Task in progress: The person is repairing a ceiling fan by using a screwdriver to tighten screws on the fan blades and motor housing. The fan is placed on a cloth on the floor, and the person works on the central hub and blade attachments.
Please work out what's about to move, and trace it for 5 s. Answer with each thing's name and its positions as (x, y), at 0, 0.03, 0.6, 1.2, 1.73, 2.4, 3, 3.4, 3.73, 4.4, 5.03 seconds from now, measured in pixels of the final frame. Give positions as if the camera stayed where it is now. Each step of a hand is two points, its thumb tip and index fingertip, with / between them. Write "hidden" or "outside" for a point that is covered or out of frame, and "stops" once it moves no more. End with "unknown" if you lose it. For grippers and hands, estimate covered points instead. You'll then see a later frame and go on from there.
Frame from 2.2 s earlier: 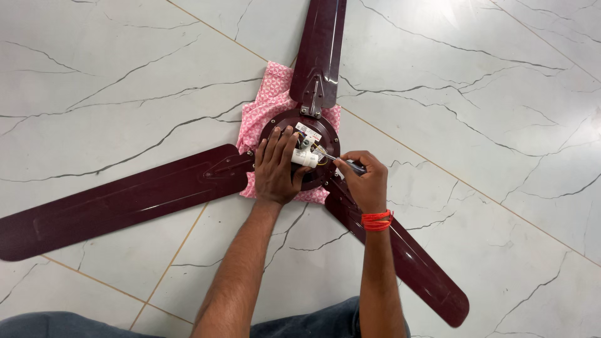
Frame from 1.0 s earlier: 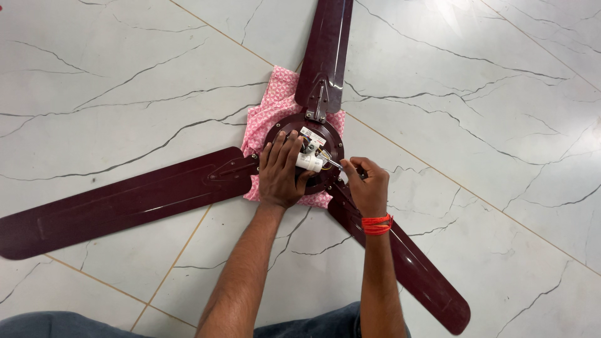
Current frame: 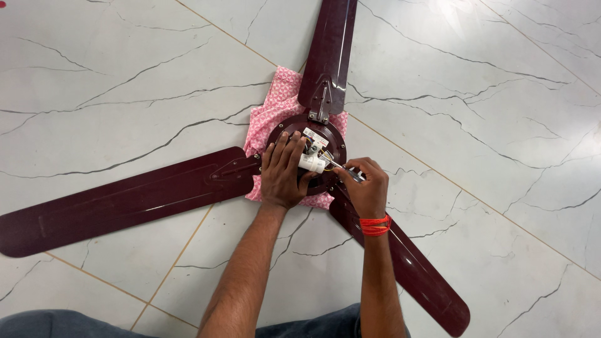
clear tester screwdriver with red cap: (347, 171) (347, 171) (358, 160) (364, 147) (367, 139) (345, 93) (352, 91) (353, 93) (350, 96) (304, 195) (305, 200)
maroon fan blade: (330, 51) (330, 51) (330, 51) (330, 51) (330, 51) (326, 53) (332, 45) (335, 41) stops
left hand: (318, 171)/(303, 138) (318, 171)/(303, 138) (319, 170)/(301, 136) (297, 215)/(285, 176) (292, 216)/(281, 179) (294, 216)/(283, 178) (295, 216)/(283, 177) (294, 216)/(283, 177) (293, 215)/(282, 176) (291, 211)/(287, 175) (287, 224)/(289, 192)
right hand: (336, 169)/(346, 167) (335, 169)/(345, 166) (355, 162)/(359, 160) (360, 155)/(366, 139) (353, 143)/(355, 141) (335, 95)/(343, 87) (342, 87)/(351, 80) (343, 89)/(350, 84) (344, 96)/(348, 87) (295, 219)/(294, 207) (295, 222)/(296, 206)

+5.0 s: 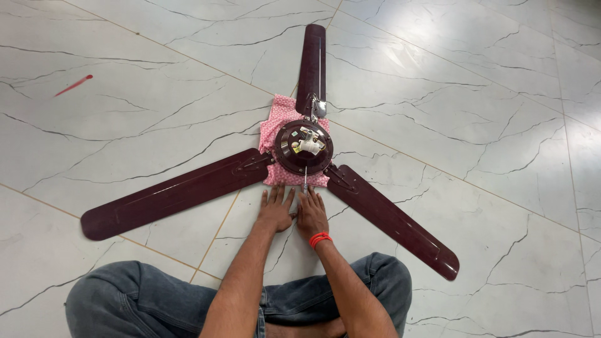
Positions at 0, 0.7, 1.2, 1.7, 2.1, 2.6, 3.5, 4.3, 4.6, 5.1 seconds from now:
maroon fan blade: (175, 193) (175, 193) (175, 193) (175, 193) (175, 184) (171, 187) (176, 179) stops
left hand: (295, 213)/(292, 187) (294, 214)/(292, 187) (291, 214)/(291, 186) (285, 203)/(283, 182) (258, 175)/(252, 147) (259, 181)/(252, 144) (258, 177)/(259, 138) (262, 177)/(263, 147) stops
right hand: (300, 206)/(299, 193) (301, 203)/(299, 190) (298, 201)/(296, 190) (299, 203)/(299, 191) (302, 198)/(307, 184) (300, 200)/(304, 185) stops

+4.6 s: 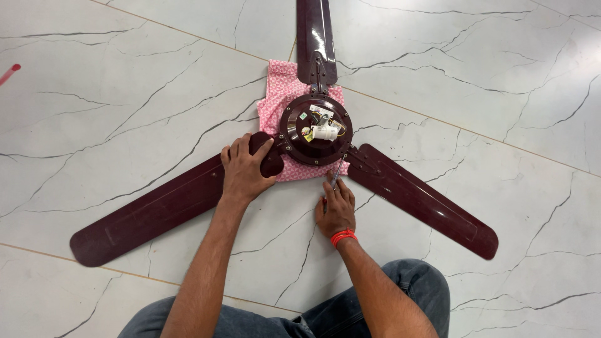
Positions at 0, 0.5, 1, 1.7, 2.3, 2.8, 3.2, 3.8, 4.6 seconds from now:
left hand: (275, 179)/(272, 142) (277, 176)/(273, 141) (276, 177)/(272, 141) (275, 182)/(275, 145) (272, 180)/(272, 147) (273, 181)/(270, 146) (274, 180)/(272, 148) (276, 181)/(275, 149) (267, 163)/(265, 154)

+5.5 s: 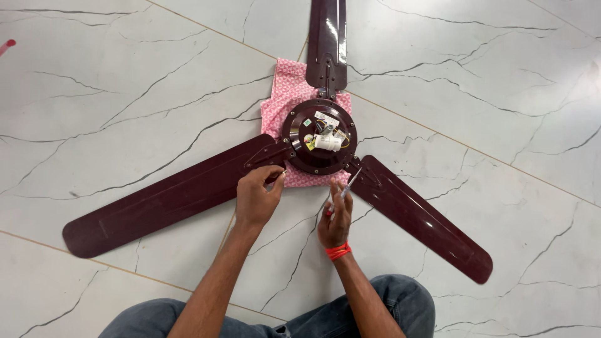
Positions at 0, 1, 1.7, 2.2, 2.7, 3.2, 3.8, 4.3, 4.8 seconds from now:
clear tester screwdriver with red cap: (346, 191) (306, 175) (321, 175) (319, 177) (320, 178) (321, 177) (298, 173) (298, 173) (304, 167)
maroon fan blade: (175, 196) (175, 196) (177, 199) (178, 205) stops
small metal screw: (284, 173) (293, 155) (307, 156) (303, 159) (304, 159) (302, 159) (288, 155) stops
left hand: (283, 174)/(281, 166) (293, 163)/(292, 159) (291, 180)/(279, 143) (274, 195)/(265, 144) (270, 195)/(265, 145) (265, 192)/(263, 144) (268, 193)/(265, 145) (269, 191)/(266, 143) (274, 193)/(267, 144)
right hand: (328, 199)/(332, 187) (302, 169)/(300, 162) (306, 165)/(306, 159) (307, 165)/(304, 161) (307, 166)/(304, 164) (306, 166)/(307, 163) (300, 163)/(293, 157) (302, 165)/(293, 158) (303, 162)/(299, 155)

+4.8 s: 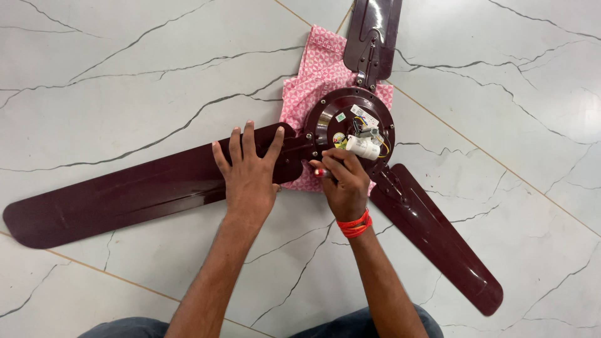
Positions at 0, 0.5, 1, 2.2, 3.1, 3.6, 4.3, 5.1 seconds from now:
clear tester screwdriver with red cap: (324, 173) (348, 173) (348, 164) (336, 160) (332, 160) (333, 159) (342, 164) (346, 158)
left hand: (277, 188)/(281, 131) (286, 197)/(295, 143) (284, 190)/(301, 134) (246, 173)/(280, 132) (247, 179)/(281, 131) (247, 179)/(280, 130) (247, 177)/(281, 129) (244, 173)/(281, 130)
right hand: (323, 166)/(321, 158) (351, 169)/(346, 155) (342, 166)/(353, 157) (337, 164)/(347, 152) (329, 161)/(339, 151) (324, 158)/(338, 151) (331, 160)/(345, 163) (338, 158)/(342, 153)

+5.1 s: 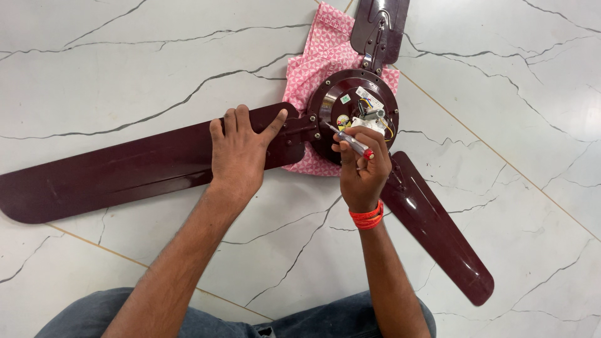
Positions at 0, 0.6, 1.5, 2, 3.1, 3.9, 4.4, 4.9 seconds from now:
clear tester screwdriver with red cap: (350, 141) (338, 127) (329, 114) hidden (318, 120) (354, 121) (450, 168) (413, 149)
maroon fan blade: (150, 165) (135, 171) (126, 170) (136, 168) (141, 161) (139, 160) (160, 163) (197, 159)
left hand: (244, 155)/(283, 113) (251, 164)/(282, 114) (249, 164)/(282, 116) (252, 157)/(283, 112) (254, 155)/(286, 110) (248, 155)/(283, 112) (244, 157)/(283, 117) (273, 177)/(283, 119)
right hand: (342, 140)/(346, 136) (329, 128)/(333, 124) (317, 120)/(332, 104) (328, 113)/(334, 87) (320, 116)/(344, 125) (348, 121)/(350, 120) (432, 166)/(431, 164) (381, 170)/(394, 159)

